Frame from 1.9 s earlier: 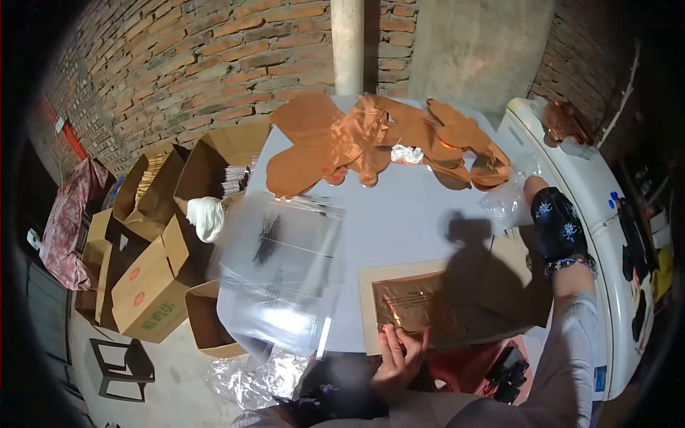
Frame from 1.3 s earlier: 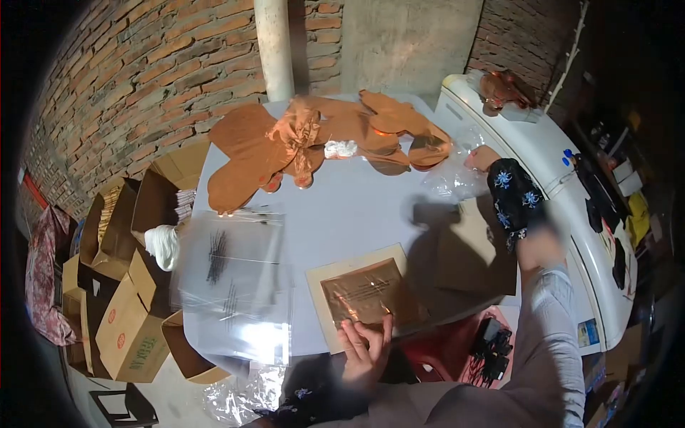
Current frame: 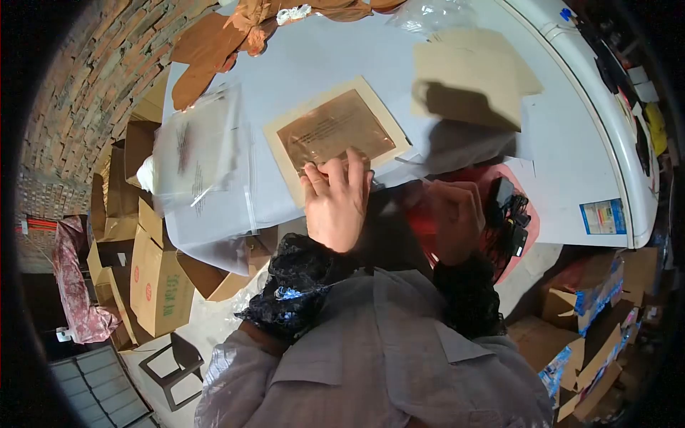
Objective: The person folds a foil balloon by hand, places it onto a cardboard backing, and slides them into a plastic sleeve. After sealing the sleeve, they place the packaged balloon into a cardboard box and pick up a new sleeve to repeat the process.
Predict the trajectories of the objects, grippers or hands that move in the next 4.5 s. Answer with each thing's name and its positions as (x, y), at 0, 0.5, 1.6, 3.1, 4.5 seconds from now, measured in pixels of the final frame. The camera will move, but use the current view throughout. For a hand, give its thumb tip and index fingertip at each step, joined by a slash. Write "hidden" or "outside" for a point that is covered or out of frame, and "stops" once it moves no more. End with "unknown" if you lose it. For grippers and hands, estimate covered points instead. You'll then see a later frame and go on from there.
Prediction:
left hand: (367, 176)/(348, 150) (361, 172)/(347, 147) (345, 182)/(346, 152) (368, 186)/(351, 152) (364, 185)/(350, 150)
right hand: (429, 190)/(437, 186) (424, 188)/(430, 184) (397, 163)/(407, 147) (414, 174)/(422, 164) (414, 176)/(414, 174)

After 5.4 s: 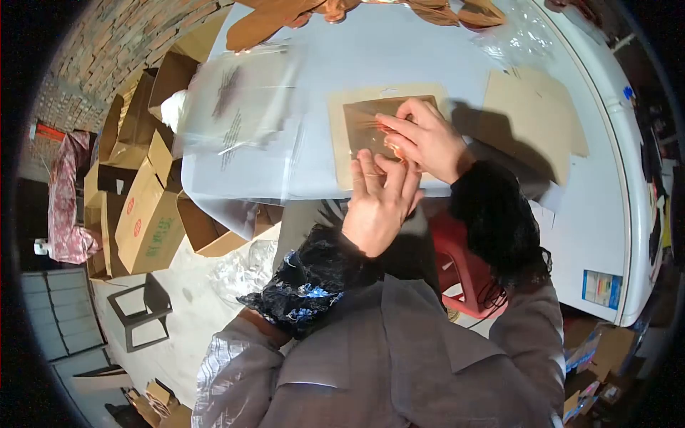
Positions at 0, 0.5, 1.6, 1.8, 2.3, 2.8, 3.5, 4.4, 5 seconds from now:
thin adhesive backing strip: hidden hidden (386, 200) (385, 199) (382, 202) (382, 215) (399, 216) hidden hidden
left hand: (418, 192)/(410, 154) (359, 254)/(362, 233) (352, 211)/(344, 196) (352, 210)/(346, 201) (349, 212)/(343, 207) (352, 240)/(359, 229) (407, 249)/(391, 213) (264, 316)/(254, 305) (315, 229)/(315, 201)

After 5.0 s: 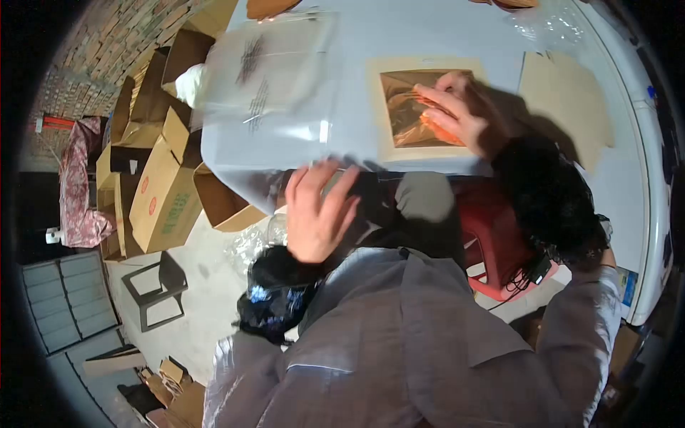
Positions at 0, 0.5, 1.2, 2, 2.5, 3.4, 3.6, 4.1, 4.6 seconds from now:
left hand: (350, 201)/(354, 170) (415, 187)/(420, 147) (407, 173)/(413, 144) (404, 152)/(396, 151) (405, 153)/(398, 150) (382, 140)/(375, 123) (380, 141)/(377, 125) (371, 139)/(380, 130) (368, 142)/(374, 128)
right hand: (434, 112)/(423, 88) (436, 114)/(424, 88) (433, 113)/(424, 89) (473, 106)/(457, 102) (500, 156)/(504, 149) (475, 151)/(482, 122) (423, 192)/(420, 141) (474, 174)/(478, 136) (497, 164)/(499, 138)

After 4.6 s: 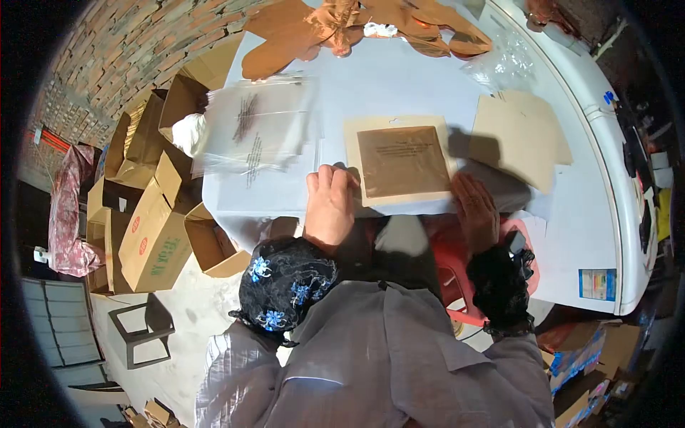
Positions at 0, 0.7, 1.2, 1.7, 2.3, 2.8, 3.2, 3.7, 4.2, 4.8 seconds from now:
copper foil balloon packaged on cardboard in a clear sleeve: (401, 160) (393, 176) (385, 178) (340, 172) (207, 262) (213, 251) (211, 246) (230, 226) stops
left hand: (346, 193)/(350, 181) (339, 207)/(341, 186) (320, 215)/(321, 188) (278, 231)/(265, 205) (209, 287)/(202, 284) (209, 279)/(202, 273) (209, 268)/(201, 263) (218, 267)/(210, 267) (256, 289)/(252, 286) (172, 202)/(166, 190)
right hand: (457, 201)/(456, 179) (456, 235)/(452, 218) (405, 193)/(428, 140) (359, 180)/(375, 131) (381, 159)/(387, 136) (376, 155)/(378, 136) (379, 155)/(383, 141) (384, 157)/(390, 141) (385, 158)/(389, 144) (391, 166)/(390, 153)

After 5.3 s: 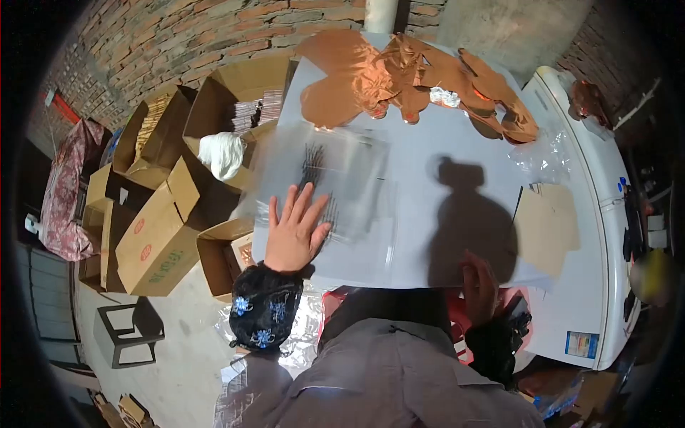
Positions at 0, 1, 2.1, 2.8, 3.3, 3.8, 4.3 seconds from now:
left hand: (327, 227)/(323, 197) (326, 227)/(314, 201) (248, 260)/(237, 263) (258, 250)/(247, 247) (267, 263)/(264, 264) (246, 259)/(232, 265) (270, 254)/(267, 256)
right hand: (468, 269)/(468, 254) (350, 192)/(340, 172) (275, 205)/(285, 161) (287, 208)/(283, 167) (287, 209)/(288, 162) (287, 204)/(294, 153) (285, 204)/(279, 168)

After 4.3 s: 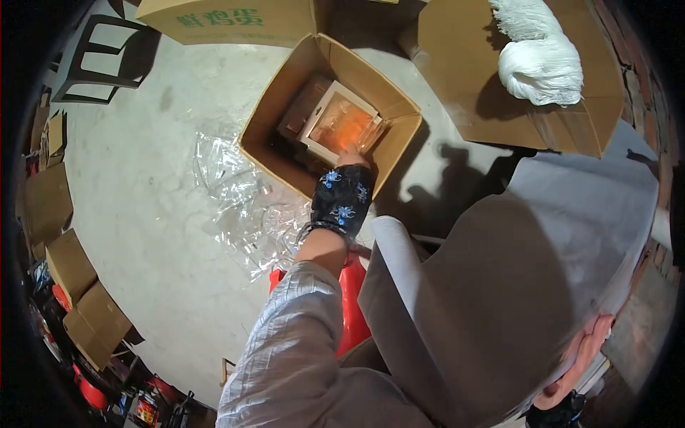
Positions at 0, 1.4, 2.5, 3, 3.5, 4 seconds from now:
copper foil balloon packaged on cardboard in a clear sleeve: (341, 125) (369, 158) (369, 158) (369, 158) hidden hidden
stack of clear plastic sleeves: (557, 289) (557, 289) (558, 354) (561, 366) (559, 360) (566, 382)
left hand: (360, 158)/(353, 151) (357, 220)/(366, 196) outside (529, 422)/(556, 413) (585, 353)/(608, 282) (598, 292)/(635, 228)
right hand: (551, 389)/(595, 327) (541, 384)/(591, 342) (604, 393)/(632, 358) (612, 391)/(622, 372) (533, 404)/(565, 397) (577, 388)/(593, 378)

